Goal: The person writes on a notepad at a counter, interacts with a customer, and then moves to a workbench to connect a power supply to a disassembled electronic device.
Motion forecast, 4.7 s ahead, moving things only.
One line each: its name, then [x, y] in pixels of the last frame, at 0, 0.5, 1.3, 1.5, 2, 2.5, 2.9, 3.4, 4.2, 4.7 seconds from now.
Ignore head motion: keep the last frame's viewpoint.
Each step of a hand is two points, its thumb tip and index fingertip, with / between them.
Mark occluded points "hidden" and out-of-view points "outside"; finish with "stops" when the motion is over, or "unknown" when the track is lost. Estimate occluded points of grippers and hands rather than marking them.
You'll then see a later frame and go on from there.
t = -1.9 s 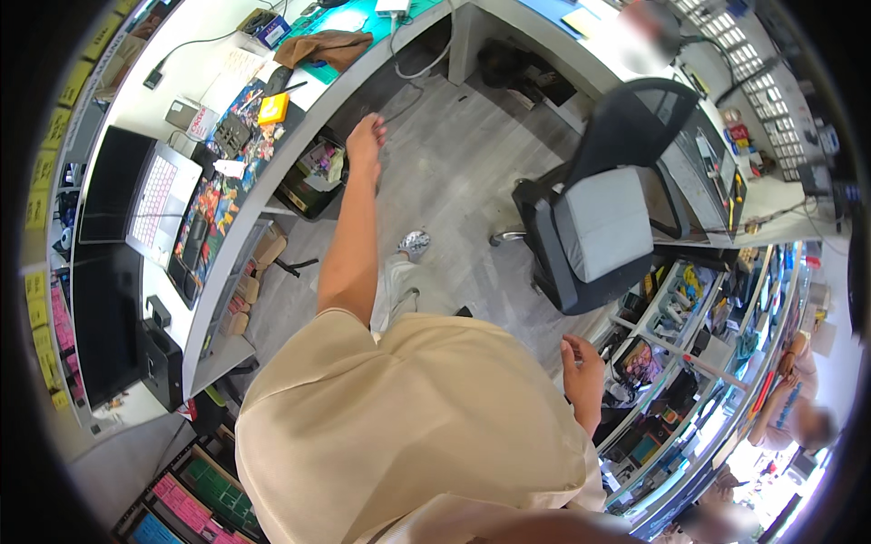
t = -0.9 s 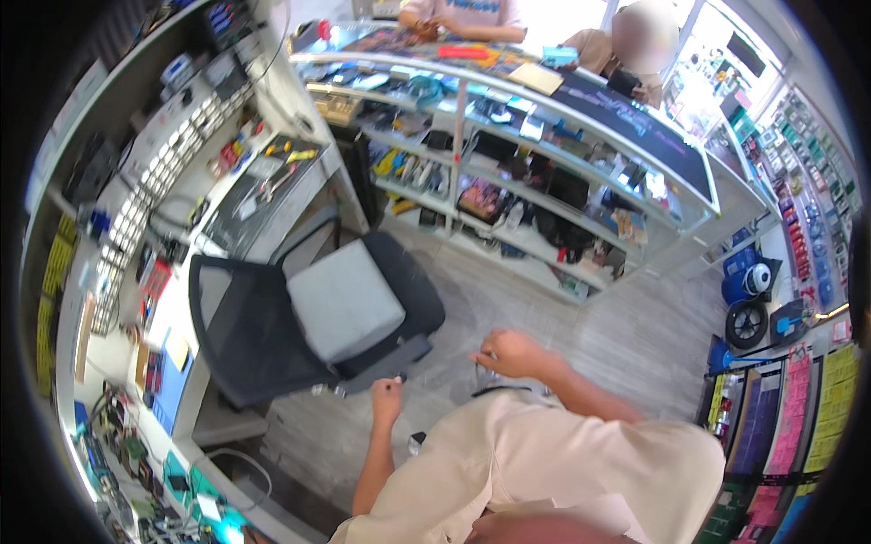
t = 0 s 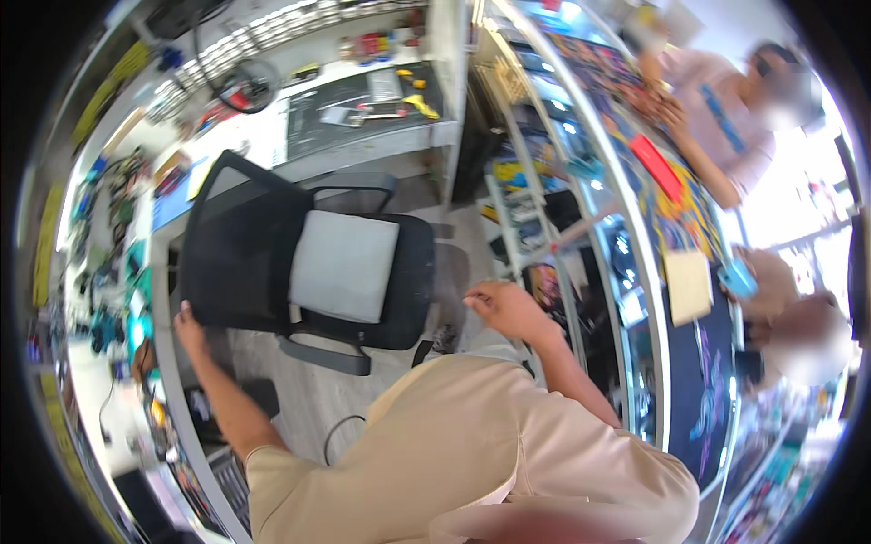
black office chair with gray cushion: [335, 268] [327, 297] [312, 350] [280, 313] [278, 298] [276, 283] [382, 230] stops
left hand: [184, 302]/[185, 307] [231, 430]/[233, 439] [258, 289]/[247, 295] [268, 285]/[246, 287] [275, 281]/[266, 287] [286, 262]/[282, 268] [287, 224]/[287, 232] [299, 194]/[296, 196] [348, 140]/[348, 109] [346, 139]/[347, 109]
right hand: [466, 304]/[468, 298] [483, 246]/[486, 245] [493, 260]/[493, 260] [491, 270]/[491, 273] [472, 301]/[472, 305] [471, 317]/[473, 320] [477, 264]/[483, 265] [442, 172]/[451, 173] [397, 77]/[400, 77] [421, 30]/[427, 30]

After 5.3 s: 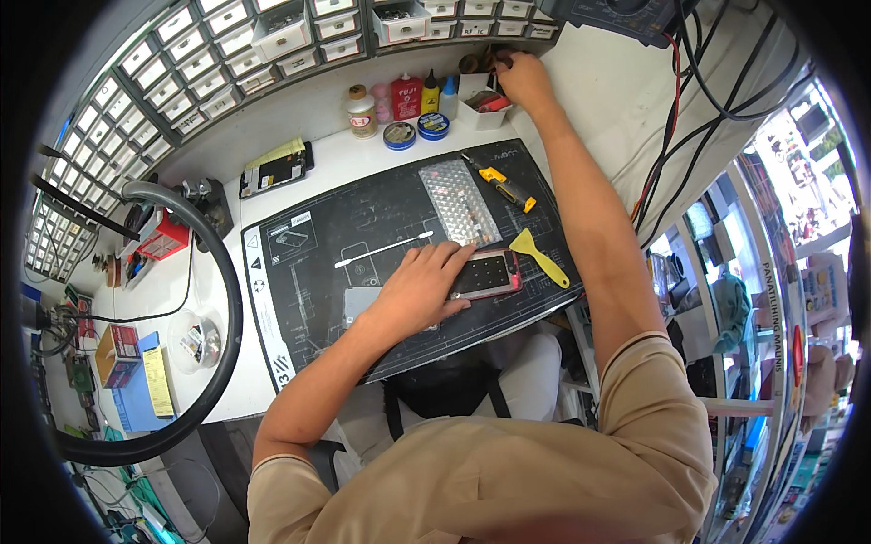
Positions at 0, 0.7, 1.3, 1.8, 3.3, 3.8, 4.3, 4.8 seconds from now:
opened red phone: [475, 275] [454, 285] [424, 293] [415, 298] [409, 305] stops
red-capped precision screwdriver: hidden hidden hidden [545, 166] [412, 302] [389, 299] [370, 316] [369, 312]
left hand: [464, 306]/[470, 247] [439, 320]/[432, 263] [410, 326]/[398, 271] [389, 325]/[366, 280] [400, 332]/[374, 290] stops
right hand: [497, 62]/[501, 55] [500, 74]/[505, 73] [502, 53]/[519, 54] [554, 155]/[543, 144] [416, 291]/[407, 277] [396, 302]/[399, 288] [395, 323]/[372, 308] [399, 318]/[384, 297]

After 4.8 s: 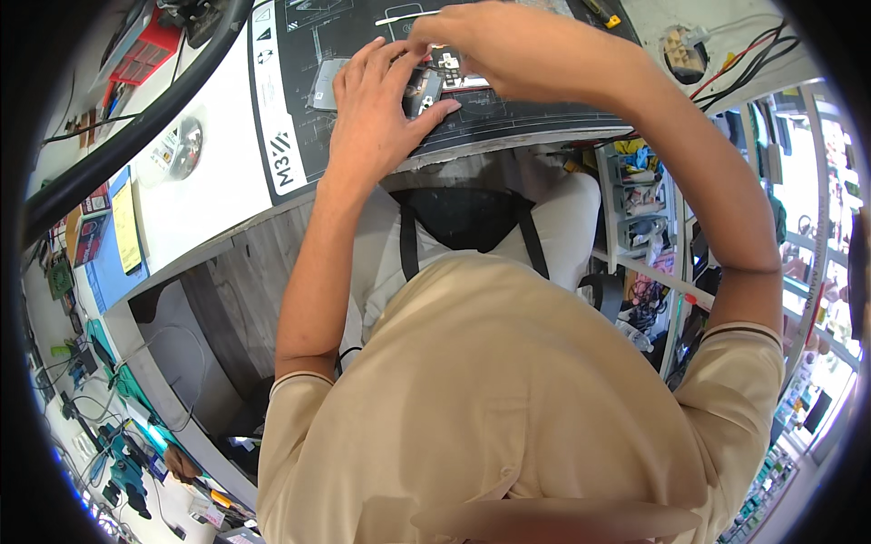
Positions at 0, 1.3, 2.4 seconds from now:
red-capped precision screwdriver: [427, 54] [469, 42] [496, 42]
right hand: [473, 63]/[452, 40] [465, 47]/[448, 25] [485, 37]/[487, 25]

